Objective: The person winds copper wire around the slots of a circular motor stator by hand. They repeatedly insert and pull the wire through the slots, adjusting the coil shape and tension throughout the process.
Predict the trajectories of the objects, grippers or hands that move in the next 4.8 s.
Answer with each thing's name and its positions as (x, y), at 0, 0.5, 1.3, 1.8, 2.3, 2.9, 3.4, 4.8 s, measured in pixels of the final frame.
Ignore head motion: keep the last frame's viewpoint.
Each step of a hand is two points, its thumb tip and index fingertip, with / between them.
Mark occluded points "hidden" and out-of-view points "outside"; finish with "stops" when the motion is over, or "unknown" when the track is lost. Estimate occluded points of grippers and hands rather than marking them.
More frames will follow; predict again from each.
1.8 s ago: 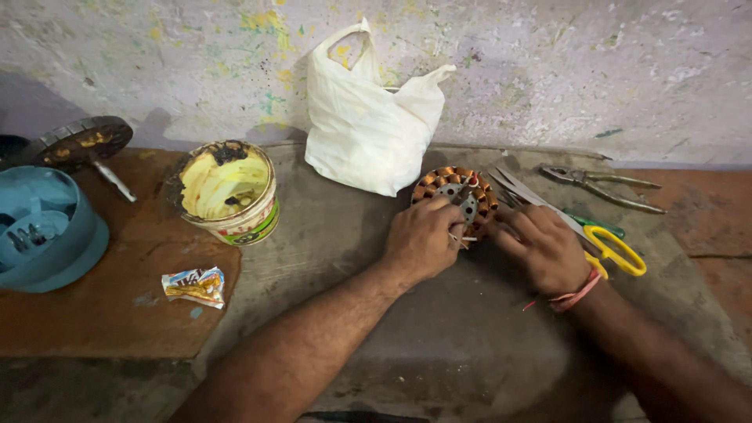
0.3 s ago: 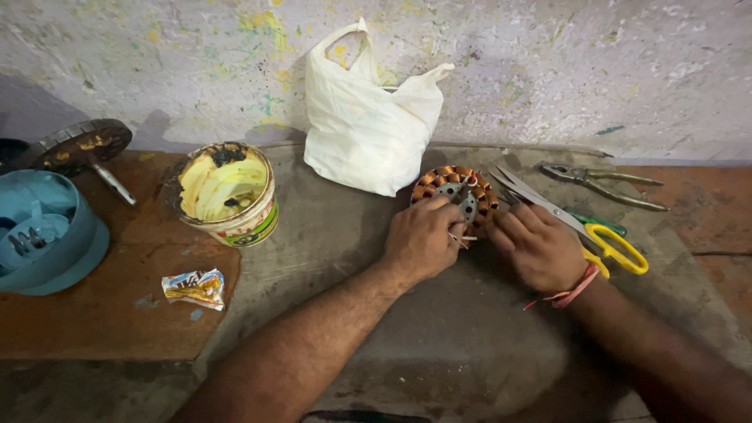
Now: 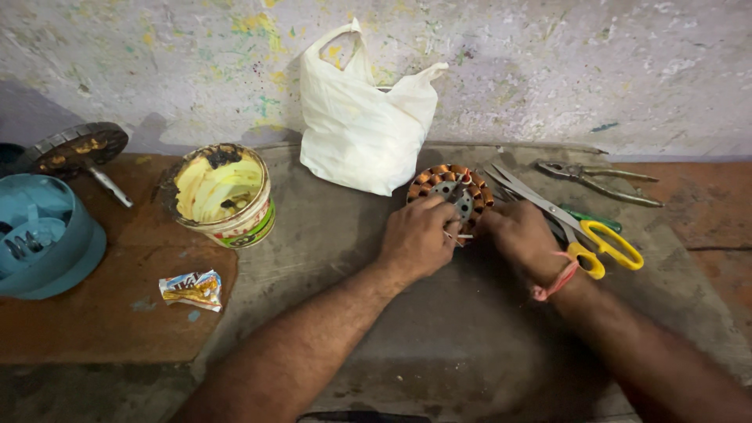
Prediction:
white-sleeved copper lead wires: (459, 236) (459, 236) (460, 236) (460, 236) (461, 238) (453, 237) (445, 226) (442, 219)
left hand: (456, 226)/(451, 222) (455, 225)/(451, 221) (458, 228)/(451, 222) (456, 225)/(449, 219) (456, 226)/(449, 219) (449, 210)/(445, 206) (443, 199)/(444, 193) (447, 202)/(450, 196)
right hand: (487, 217)/(487, 232) (504, 249)/(479, 223) (494, 219)/(499, 208) (484, 224)/(484, 214) (486, 227)/(477, 215) (482, 222)/(483, 207) (471, 238)/(469, 219) (446, 229)/(452, 217)

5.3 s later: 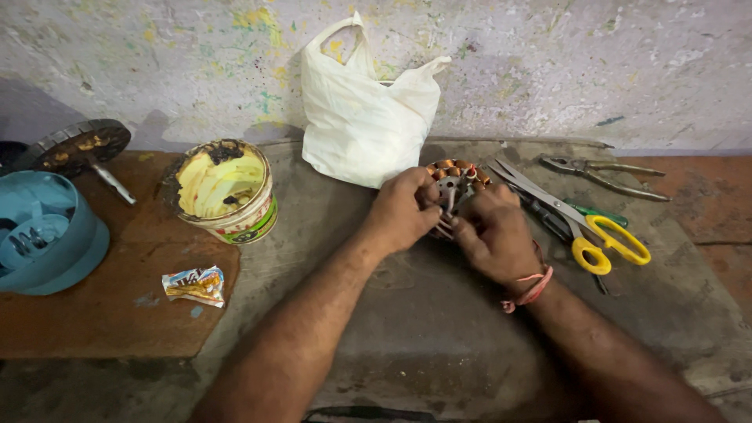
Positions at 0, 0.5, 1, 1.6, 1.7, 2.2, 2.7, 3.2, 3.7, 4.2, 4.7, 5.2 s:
left hand: (437, 208)/(427, 196) (445, 214)/(444, 202) (441, 207)/(435, 200) (442, 206)/(446, 194) (438, 208)/(440, 197) (437, 205)/(434, 199) (422, 188)/(415, 172) (441, 191)/(446, 178) (443, 196)/(453, 185) (446, 203)/(456, 195) (453, 222)/(458, 207) (456, 220)/(453, 208)
right hand: (458, 224)/(465, 220) (461, 221)/(463, 214) (465, 225)/(471, 216) (457, 224)/(461, 211) (455, 222)/(459, 210) (466, 217)/(471, 209) (501, 201)/(504, 192) (475, 223)/(483, 211) (472, 231)/(470, 217) (473, 229)/(482, 220) (476, 225)/(480, 218) (472, 222)/(477, 215)

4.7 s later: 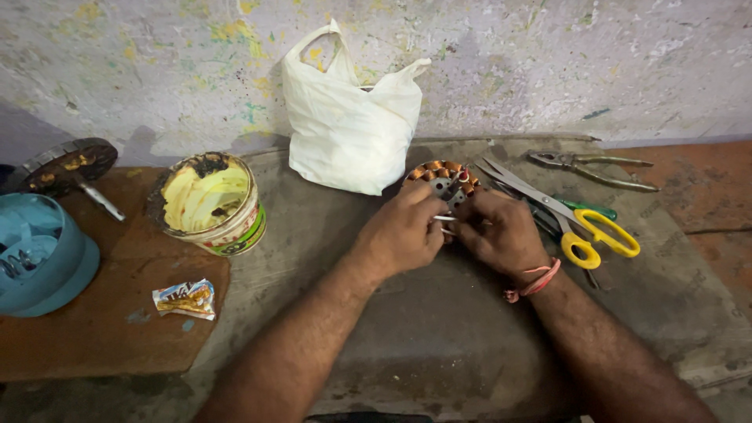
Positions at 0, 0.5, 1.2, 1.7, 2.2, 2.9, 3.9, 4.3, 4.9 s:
white-sleeved copper lead wires: (444, 219) (443, 218) (443, 218) (442, 218) (440, 221) (448, 229) stops
left hand: (438, 224)/(441, 208) (440, 221)/(437, 210) (433, 212)/(442, 195) (433, 207)/(438, 193) (426, 205)/(432, 196) (442, 222)/(438, 214) (442, 222)/(437, 213) (432, 222)/(433, 211) (440, 231)/(443, 218)
right hand: (461, 226)/(465, 218) (457, 223)/(461, 216) (460, 232)/(464, 222) (457, 234)/(466, 222) (464, 251)/(465, 238) (473, 235)/(465, 224) (468, 253)/(471, 230) (479, 246)/(478, 225) (460, 246)/(468, 229)

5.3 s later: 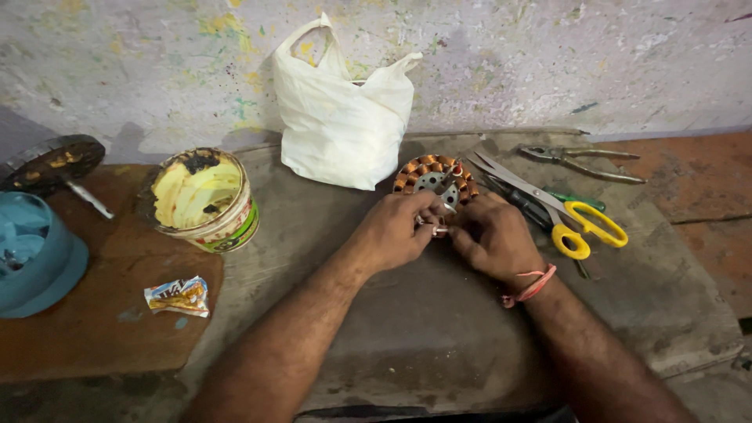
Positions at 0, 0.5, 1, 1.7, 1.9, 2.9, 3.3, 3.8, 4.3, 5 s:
left hand: (430, 226)/(438, 208) (423, 230)/(428, 220) (422, 230)/(428, 220) (437, 219)/(433, 212) (437, 217)/(434, 212) (433, 213)/(430, 214) (436, 221)/(435, 214) (433, 217)/(429, 214) stops
right hand: (458, 236)/(459, 224) (456, 225)/(459, 217) (475, 213)/(475, 208) (470, 218)/(470, 210) (470, 220)/(470, 211) (450, 227)/(452, 221) (450, 222)/(457, 216) (453, 211)/(457, 209) (474, 239)/(442, 219) (472, 242)/(448, 216)

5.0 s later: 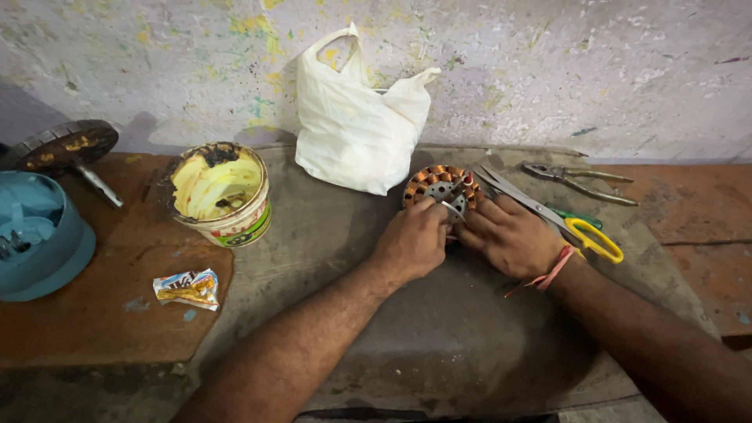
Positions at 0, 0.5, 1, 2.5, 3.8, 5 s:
right hand: (483, 250)/(461, 224) (483, 242)/(454, 219) (480, 241)/(454, 219) (482, 249)/(463, 222) (464, 234)/(464, 225) (460, 226)/(469, 223)

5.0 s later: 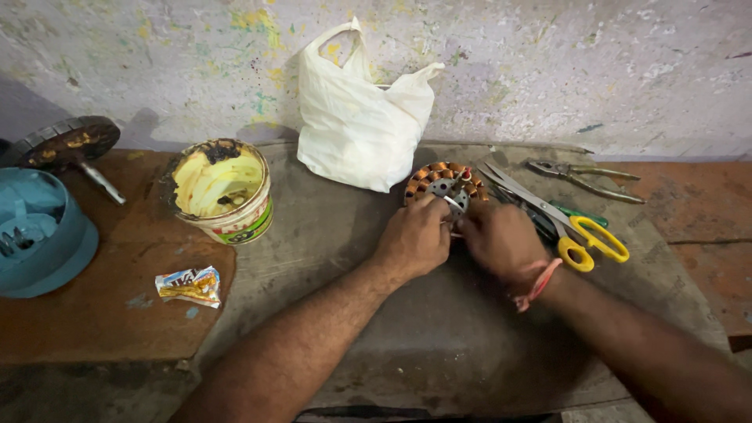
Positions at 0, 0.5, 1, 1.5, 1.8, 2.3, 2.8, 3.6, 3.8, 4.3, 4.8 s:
right hand: (463, 224)/(472, 221) (492, 248)/(468, 221) (462, 223)/(469, 223) (486, 249)/(464, 225) (479, 243)/(466, 220) (488, 238)/(483, 220) (486, 248)/(462, 219) (478, 230)/(468, 206) (464, 220)/(471, 228) (485, 245)/(464, 224) (478, 239)/(468, 215)

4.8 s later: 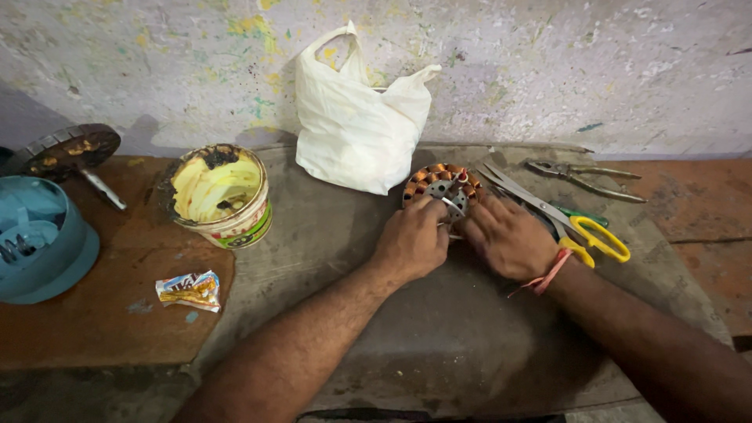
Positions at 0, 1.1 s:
right hand: (477, 240)/(466, 216) (462, 223)/(470, 220)

